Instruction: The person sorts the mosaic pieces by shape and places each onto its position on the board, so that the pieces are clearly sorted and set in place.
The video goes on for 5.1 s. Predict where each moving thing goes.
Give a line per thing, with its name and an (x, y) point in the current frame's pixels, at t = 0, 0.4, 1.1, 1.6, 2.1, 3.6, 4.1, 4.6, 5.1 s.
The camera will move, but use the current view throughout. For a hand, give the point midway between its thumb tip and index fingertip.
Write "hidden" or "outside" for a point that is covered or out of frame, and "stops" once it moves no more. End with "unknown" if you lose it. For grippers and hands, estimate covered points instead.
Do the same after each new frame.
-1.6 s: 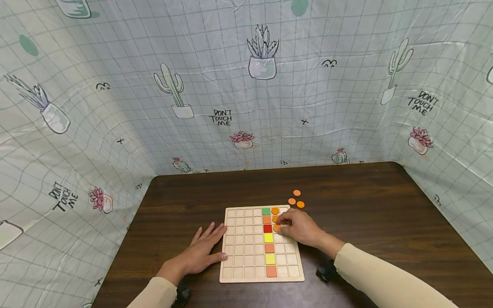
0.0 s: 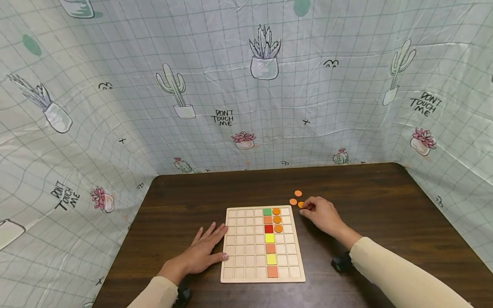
orange round mosaic piece: (301, 204) (302, 204) (303, 207) (304, 205) (304, 210) (281, 235) stops
right hand: (302, 209) (301, 204) (302, 207) (303, 205) (304, 210) (283, 235) stops

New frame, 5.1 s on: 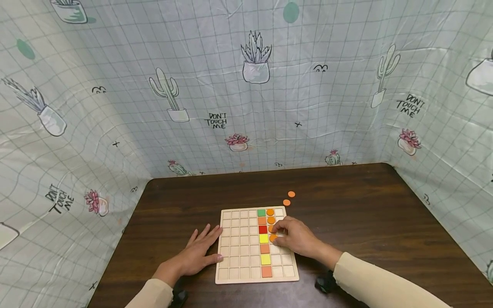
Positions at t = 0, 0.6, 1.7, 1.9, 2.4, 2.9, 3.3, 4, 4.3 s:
right hand: (275, 236) (276, 231) (292, 205) (291, 202) (289, 200) (288, 200) (288, 203) stops

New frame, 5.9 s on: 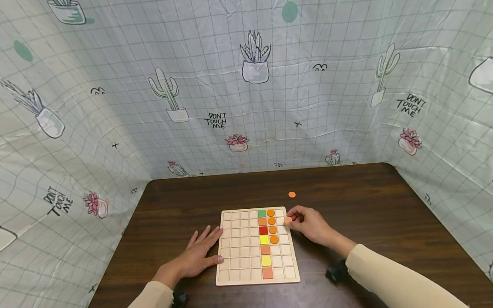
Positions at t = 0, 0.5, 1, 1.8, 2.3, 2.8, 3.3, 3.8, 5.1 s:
salmon round mosaic piece: (288, 220) (281, 230) (279, 240) (276, 247) stops
right hand: (288, 219) (282, 230) (279, 238) (275, 245) (274, 247) (275, 247) (276, 243) (278, 236) (285, 218)

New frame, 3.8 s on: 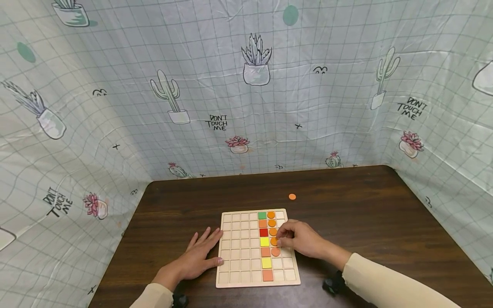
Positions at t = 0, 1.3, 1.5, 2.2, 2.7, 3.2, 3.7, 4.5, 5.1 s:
right hand: (278, 238) (285, 220) (286, 217) (288, 207) (292, 197) (292, 195) (293, 196) stops

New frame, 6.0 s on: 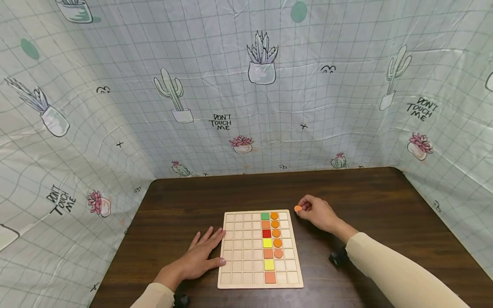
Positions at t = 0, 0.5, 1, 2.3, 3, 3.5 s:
salmon round mosaic piece: (298, 209) (299, 213) (299, 216) (289, 235) (282, 254) hidden
right hand: (299, 208) (299, 213) (300, 216) (291, 233) (284, 254) unknown

